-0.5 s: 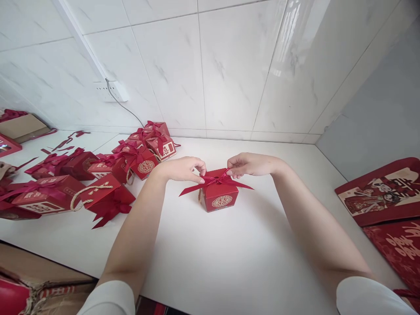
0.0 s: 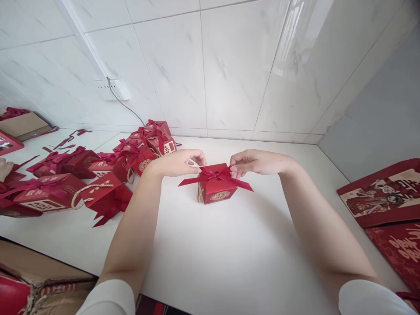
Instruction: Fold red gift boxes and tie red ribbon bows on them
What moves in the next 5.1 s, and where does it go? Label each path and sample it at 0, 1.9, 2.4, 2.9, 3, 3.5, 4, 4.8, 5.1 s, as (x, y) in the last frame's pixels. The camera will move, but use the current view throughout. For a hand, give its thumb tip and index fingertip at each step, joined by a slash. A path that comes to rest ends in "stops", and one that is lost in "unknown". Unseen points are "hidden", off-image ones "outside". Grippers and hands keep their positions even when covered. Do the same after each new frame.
small red gift box with gold emblem and ribbon bow: (217, 184) (211, 196) (212, 187) (214, 186) (213, 186) (212, 186) (217, 187) (221, 191) (221, 190)
left hand: (203, 170)/(205, 168) (220, 173)/(210, 178) (212, 176)/(215, 176) (217, 175)/(214, 177) (216, 177)/(214, 177) (215, 179)/(214, 178) (216, 180)/(217, 179) (213, 178)/(216, 175) (213, 179)/(214, 176)
right hand: (234, 172)/(236, 176) (239, 205)/(233, 205) (236, 214)/(234, 217) unknown

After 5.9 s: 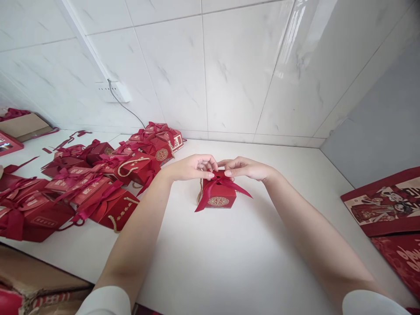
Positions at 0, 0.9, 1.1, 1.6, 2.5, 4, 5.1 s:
small red gift box with gold emblem and ribbon bow: (218, 191) (224, 192) (224, 192) (229, 188) (231, 195) (228, 191) (235, 206)
left hand: (216, 176)/(218, 172) (219, 177)/(221, 174) (219, 178)/(222, 176) (223, 176)/(222, 173) (232, 178)/(227, 182) (231, 174)/(228, 172) (227, 161)/(230, 167)
right hand: (227, 175)/(234, 181) (234, 177)/(234, 185) (236, 180)/(238, 188) (240, 171)/(247, 184) unknown

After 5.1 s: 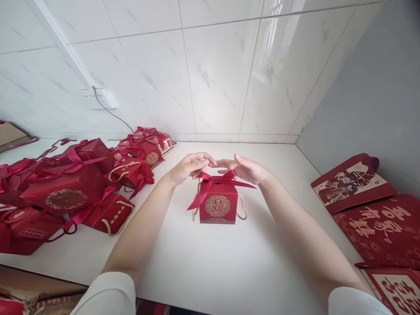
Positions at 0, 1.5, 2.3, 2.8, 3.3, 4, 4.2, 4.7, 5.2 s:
small red gift box with gold emblem and ribbon bow: (219, 199) (209, 185) (210, 188) (212, 190) (212, 189) (209, 186) (209, 186) (209, 191) (210, 192)
left hand: (210, 161)/(214, 166) (205, 166)/(209, 167) (206, 168)/(211, 170) (210, 171)/(212, 170) (210, 179)/(213, 174) (209, 175)/(210, 177) (212, 182)/(210, 177) (202, 192)/(212, 175) (212, 185)/(213, 181)
right hand: (235, 155)/(236, 179) (210, 177)/(209, 177) (216, 178)/(206, 179) (221, 183)/(218, 183) (215, 174)/(218, 175) (199, 198)/(201, 203) (197, 208)/(199, 213) (223, 170)/(218, 173) (221, 179)/(222, 182)

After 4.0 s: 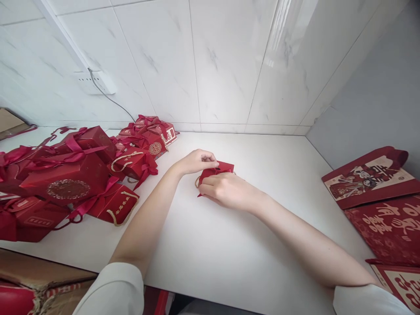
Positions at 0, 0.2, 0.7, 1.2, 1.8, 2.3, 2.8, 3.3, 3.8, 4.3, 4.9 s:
left hand: (216, 166)/(217, 168) (219, 174)/(217, 169) (209, 184)/(220, 166) (220, 176)/(220, 172) (216, 158)/(217, 160) (218, 170)/(216, 169) (217, 171)/(217, 169) (215, 169)/(215, 169) (217, 168)/(216, 169) stops
right hand: (207, 190)/(208, 195) (204, 200)/(206, 205) (234, 161)/(228, 164) (230, 171)/(231, 174) (234, 151)/(233, 156) (237, 160)/(238, 165) (224, 162)/(224, 165) (203, 183)/(199, 181) (200, 184)/(198, 180) (206, 181)/(203, 178) (200, 180)/(196, 184)

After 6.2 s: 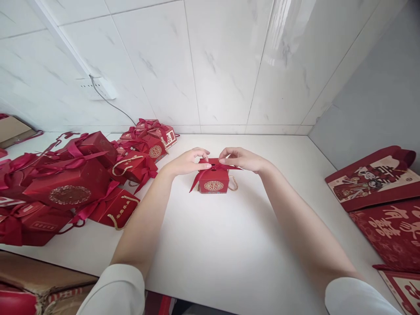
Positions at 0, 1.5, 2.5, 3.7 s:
small red gift box with gold emblem and ribbon bow: (214, 177) (217, 179) (218, 178) (223, 169)
left hand: (212, 166)/(207, 166) (219, 170)/(217, 168) (221, 167)/(216, 169) (212, 182)/(216, 159)
right hand: (222, 161)/(222, 163) (222, 157)/(223, 161) (240, 186)/(241, 187) (243, 145)/(231, 152)

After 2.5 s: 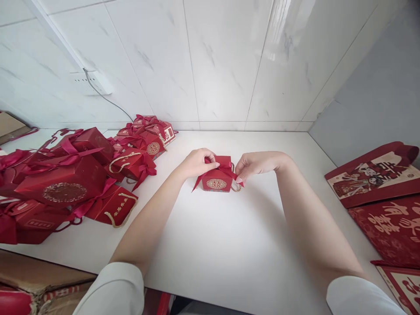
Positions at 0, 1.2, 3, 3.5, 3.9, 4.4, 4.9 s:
small red gift box with gold emblem and ribbon bow: (217, 175) (222, 166) (220, 156) (215, 156) (214, 154) (215, 153) (218, 150)
left hand: (219, 164)/(215, 165) (210, 179)/(215, 156) (209, 172)/(209, 152) (211, 170)/(205, 152) (209, 161)/(207, 147) (204, 156)/(207, 147) (199, 155)/(205, 147)
right hand: (239, 183)/(240, 184) (243, 142)/(230, 149) (231, 171)/(229, 146) (225, 166)/(223, 154) (227, 156)/(224, 145) (225, 156)/(220, 146) (230, 148)/(225, 139)

